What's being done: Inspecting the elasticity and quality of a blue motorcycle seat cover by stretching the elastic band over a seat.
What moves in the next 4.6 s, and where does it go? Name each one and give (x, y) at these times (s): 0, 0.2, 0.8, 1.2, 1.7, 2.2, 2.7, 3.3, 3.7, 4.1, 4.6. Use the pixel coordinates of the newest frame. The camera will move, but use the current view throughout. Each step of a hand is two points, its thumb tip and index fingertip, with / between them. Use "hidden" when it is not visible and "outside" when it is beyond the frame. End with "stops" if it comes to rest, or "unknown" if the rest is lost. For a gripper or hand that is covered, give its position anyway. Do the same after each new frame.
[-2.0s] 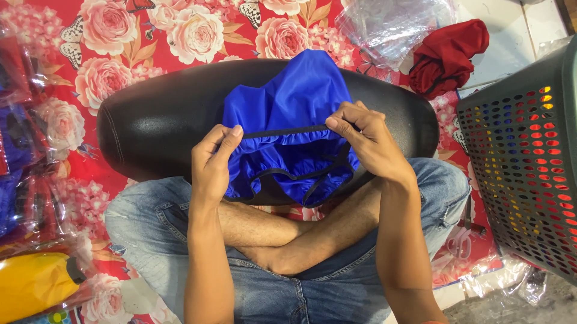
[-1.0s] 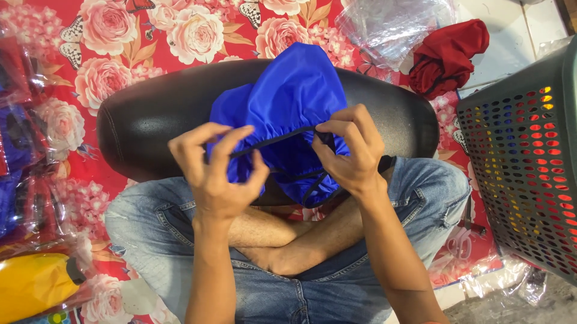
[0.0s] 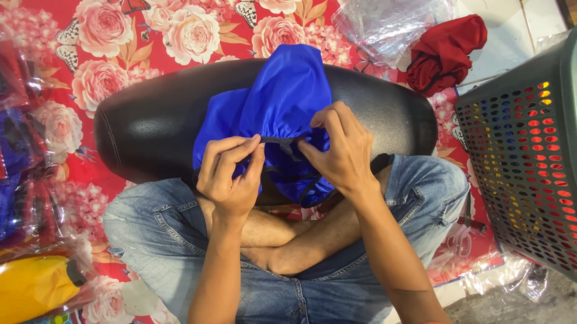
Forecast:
blue motorcycle seat cover: (275, 121) (274, 121) (279, 128) (285, 129) (285, 129) (282, 125) (276, 129) (279, 133) stops
left hand: (257, 135)/(260, 140) (265, 138)/(267, 146) (232, 139)/(237, 141) (225, 134)/(233, 139) (248, 135)/(252, 139) (263, 135)/(279, 126) (277, 140)/(275, 162) (263, 136)/(273, 172) (259, 138)/(265, 173) (298, 173)/(279, 146) (259, 142)/(266, 152)
right hand: (297, 133)/(315, 124) (288, 136)/(315, 137) (333, 114)/(344, 127) (360, 99)/(361, 113) (345, 110)/(347, 116) (301, 134)/(303, 132) (303, 134)/(311, 145) (301, 138)/(311, 152) (301, 148)/(304, 147) (301, 142)/(300, 150) (331, 115)/(336, 132)

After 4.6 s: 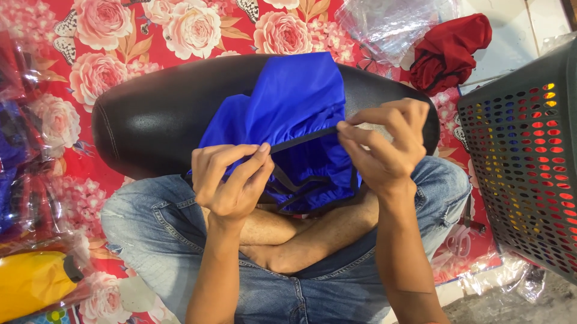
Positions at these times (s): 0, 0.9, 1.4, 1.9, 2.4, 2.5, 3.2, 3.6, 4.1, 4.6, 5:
blue motorcycle seat cover: (287, 128) (291, 126) (286, 130) (286, 130) (284, 126) (286, 124) (275, 125) (284, 125) (285, 124) (275, 127) (274, 127)
left hand: (263, 140)/(270, 150) (257, 142)/(255, 146) (249, 130)/(248, 152) (248, 129)/(249, 152) (231, 135)/(238, 133) (250, 141)/(249, 134) (256, 142)/(258, 151) (237, 139)/(242, 148) (234, 139)/(238, 146) (251, 141)/(256, 152) (245, 137)/(248, 155)
right hand: (336, 114)/(340, 132) (364, 102)/(369, 114) (339, 117)/(341, 140) (340, 112)/(345, 137) (342, 103)/(341, 110) (350, 105)/(352, 116) (332, 135)/(331, 135) (361, 107)/(366, 117) (365, 104)/(367, 114) (323, 122)/(323, 132) (331, 113)/(339, 130)

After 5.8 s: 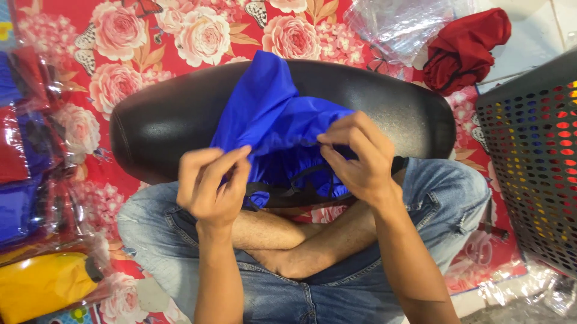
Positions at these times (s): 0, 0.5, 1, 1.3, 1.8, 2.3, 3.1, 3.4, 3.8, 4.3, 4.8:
blue motorcycle seat cover: (279, 131) (287, 115) (284, 129) (292, 130) (302, 132) (291, 133) (291, 135) (292, 126) (274, 129) (267, 120) (271, 126)
left hand: (241, 143)/(249, 147) (288, 160)/(288, 151) (235, 154)/(239, 167) (238, 149)/(241, 160) (237, 145)/(240, 157) (250, 138)/(253, 157) (246, 141)/(250, 153) (274, 154)/(269, 145) (232, 150)/(235, 152) (281, 157)/(280, 153) (250, 148)/(245, 158)
right hand: (318, 135)/(318, 135) (313, 149)/(330, 158) (327, 132)/(331, 143) (347, 119)/(351, 130) (375, 101)/(382, 113) (327, 127)/(332, 138) (341, 122)/(344, 137) (319, 149)/(315, 148) (338, 138)/(344, 140) (331, 137)/(338, 149) (356, 114)/(356, 134)

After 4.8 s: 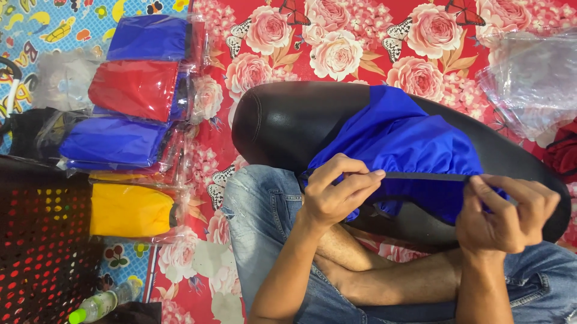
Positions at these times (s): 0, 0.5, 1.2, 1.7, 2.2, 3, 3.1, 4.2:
blue motorcycle seat cover: (397, 155) (424, 157) (392, 154) (400, 161) (401, 156) (397, 149) (399, 150) (394, 152)
left hand: (378, 168)/(376, 175) (364, 163)/(362, 171) (384, 180)/(384, 179) (368, 158)/(362, 179) (357, 154)/(369, 167) (421, 186)/(432, 191) (415, 178)/(416, 189) (390, 160)/(402, 159)
right hand: (480, 172)/(476, 192) (542, 174)/(546, 186) (436, 192)/(440, 196) (462, 175)/(466, 209) (449, 175)/(446, 173) (436, 200)/(440, 203) (448, 191)/(449, 196) (451, 174)/(452, 168)

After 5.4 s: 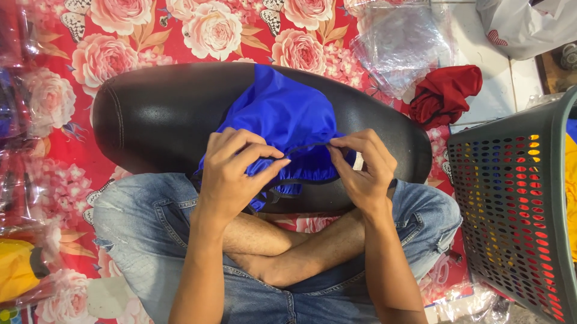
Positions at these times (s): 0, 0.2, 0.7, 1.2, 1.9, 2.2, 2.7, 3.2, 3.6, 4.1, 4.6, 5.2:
blue motorcycle seat cover: (279, 131) (284, 130) (284, 127) (275, 124) (289, 121) (299, 123) (293, 123) (283, 132) (286, 131) (286, 133) (278, 129) (275, 118)
left hand: (284, 157)/(281, 154) (283, 152)/(283, 155) (245, 137)/(255, 147) (304, 154)/(306, 161) (270, 142)/(269, 158) (267, 143)/(266, 157) (267, 140)/(268, 144) (261, 133)/(257, 146) (262, 134)/(260, 146) (287, 165)/(284, 162) (222, 125)/(234, 123) (303, 159)/(302, 164)
right hand: (330, 143)/(333, 138) (336, 140)/(342, 143) (340, 140)/(339, 155) (322, 155)/(326, 163) (360, 134)/(366, 148) (377, 131)/(379, 144) (355, 132)/(353, 138) (338, 133)/(338, 145) (341, 133)/(339, 141) (325, 144)/(321, 140) (330, 150)/(334, 157) (326, 159)/(328, 169)

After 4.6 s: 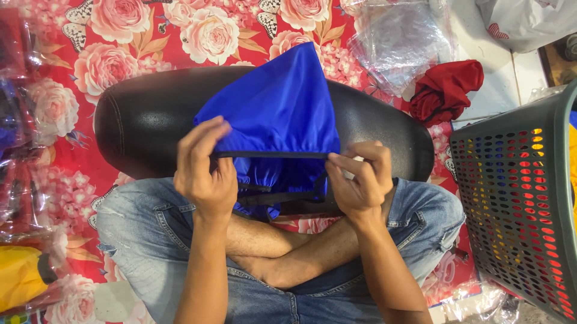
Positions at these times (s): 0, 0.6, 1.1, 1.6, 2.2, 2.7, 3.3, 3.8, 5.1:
blue motorcycle seat cover: (275, 131) (272, 120) (295, 139) (295, 134) (292, 138) (291, 138) (289, 135) (276, 134) (272, 128)
left hand: (219, 128)/(230, 126) (299, 160)/(299, 165) (260, 154)/(263, 162) (229, 143)/(232, 149) (255, 141)/(254, 153) (244, 134)/(243, 148) (239, 144)/(250, 150) (285, 150)/(292, 155) (265, 139)/(268, 127)
right hand: (328, 150)/(332, 157) (324, 159)/(326, 169) (375, 136)/(371, 149) (392, 129)/(393, 140) (337, 143)/(335, 152) (347, 133)/(347, 147) (350, 142)/(345, 154) (306, 167)/(316, 160) (332, 141)/(334, 143)

